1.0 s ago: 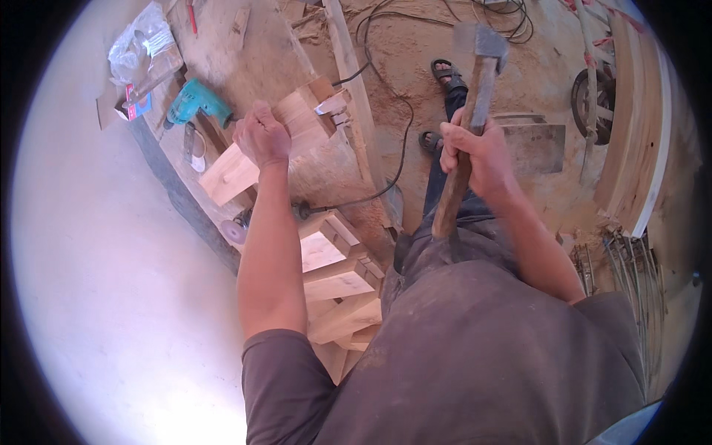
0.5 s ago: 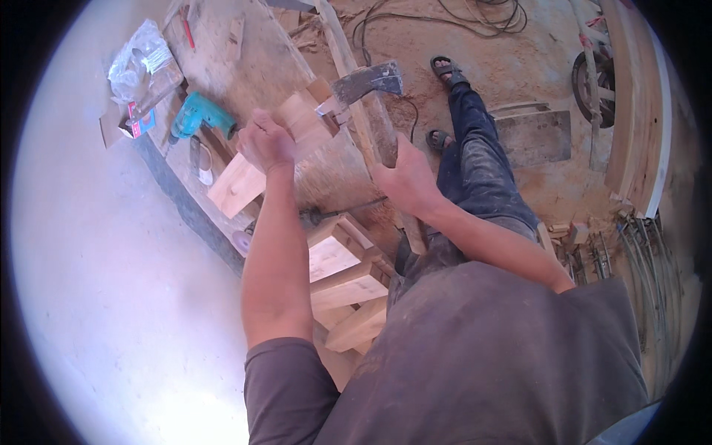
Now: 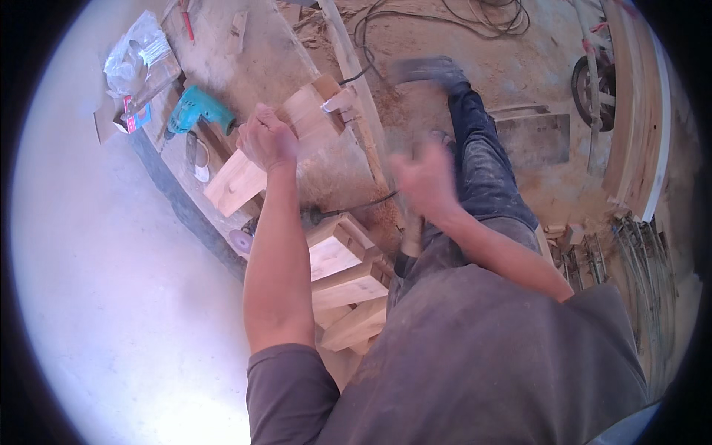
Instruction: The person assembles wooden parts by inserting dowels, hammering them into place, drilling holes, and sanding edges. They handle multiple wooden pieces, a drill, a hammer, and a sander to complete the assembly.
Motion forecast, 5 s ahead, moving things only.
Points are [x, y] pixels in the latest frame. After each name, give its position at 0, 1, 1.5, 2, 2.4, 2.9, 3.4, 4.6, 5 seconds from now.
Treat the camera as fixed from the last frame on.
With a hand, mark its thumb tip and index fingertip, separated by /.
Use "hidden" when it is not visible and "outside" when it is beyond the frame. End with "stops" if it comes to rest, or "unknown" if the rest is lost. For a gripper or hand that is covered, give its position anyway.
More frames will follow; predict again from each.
wooden-handled hatchet: [423, 120] [480, 79] [416, 123] [390, 135] [356, 148] [358, 163] [393, 150] [489, 80] [516, 82]
wooden block with tenon joints: [287, 135] [277, 154] [271, 157] [267, 159] [261, 161] [253, 172] [254, 171] [238, 181] [204, 191]
left hand: [260, 110]/[272, 119] [252, 120]/[263, 128] [246, 125]/[257, 131] [243, 127]/[251, 132] [244, 130]/[254, 136] [242, 132]/[252, 137] [241, 134]/[251, 137] [295, 158]/[274, 126] [233, 182]/[186, 163]
right hand: [410, 148]/[420, 144] [460, 114]/[461, 107] [399, 146]/[409, 145] [374, 163]/[385, 156] [353, 192]/[358, 182] [349, 199]/[358, 183] [363, 182]/[372, 170] [472, 88]/[479, 91] [498, 82]/[504, 91]

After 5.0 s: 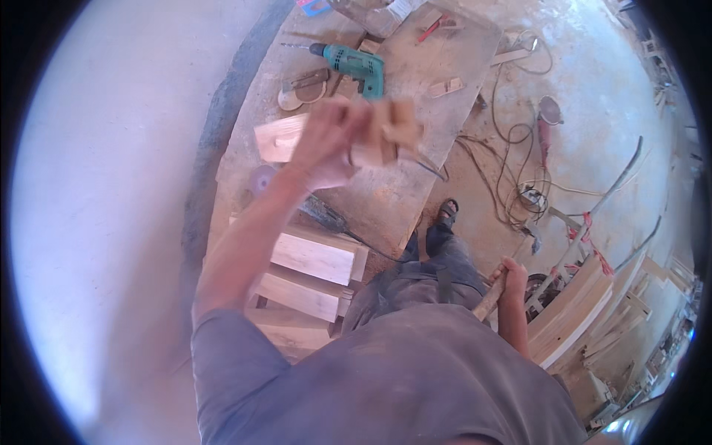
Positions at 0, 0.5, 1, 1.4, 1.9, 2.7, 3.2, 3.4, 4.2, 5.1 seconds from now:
wooden-handled hatchet: [514, 264] [545, 187] hidden [475, 183] hidden [450, 178] [462, 161] [507, 148] [442, 189] [441, 190]
wooden block with tenon joints: [334, 136] [310, 139] [391, 167] [411, 183] [404, 164] [381, 194] [372, 189] [368, 183] [357, 204] [355, 201]
left hand: [354, 158]/[362, 111] [355, 191]/[263, 125] [421, 212]/[325, 134] [430, 202]/[350, 127] [425, 216]/[341, 137] [411, 228]/[314, 154] [400, 225]/[304, 159] [397, 227]/[295, 154] [392, 228]/[293, 172] [393, 227]/[287, 173]
right hand: [505, 257]/[504, 263] [516, 215]/[524, 213] [635, 254]/[666, 233] [543, 236]/[535, 202] unknown

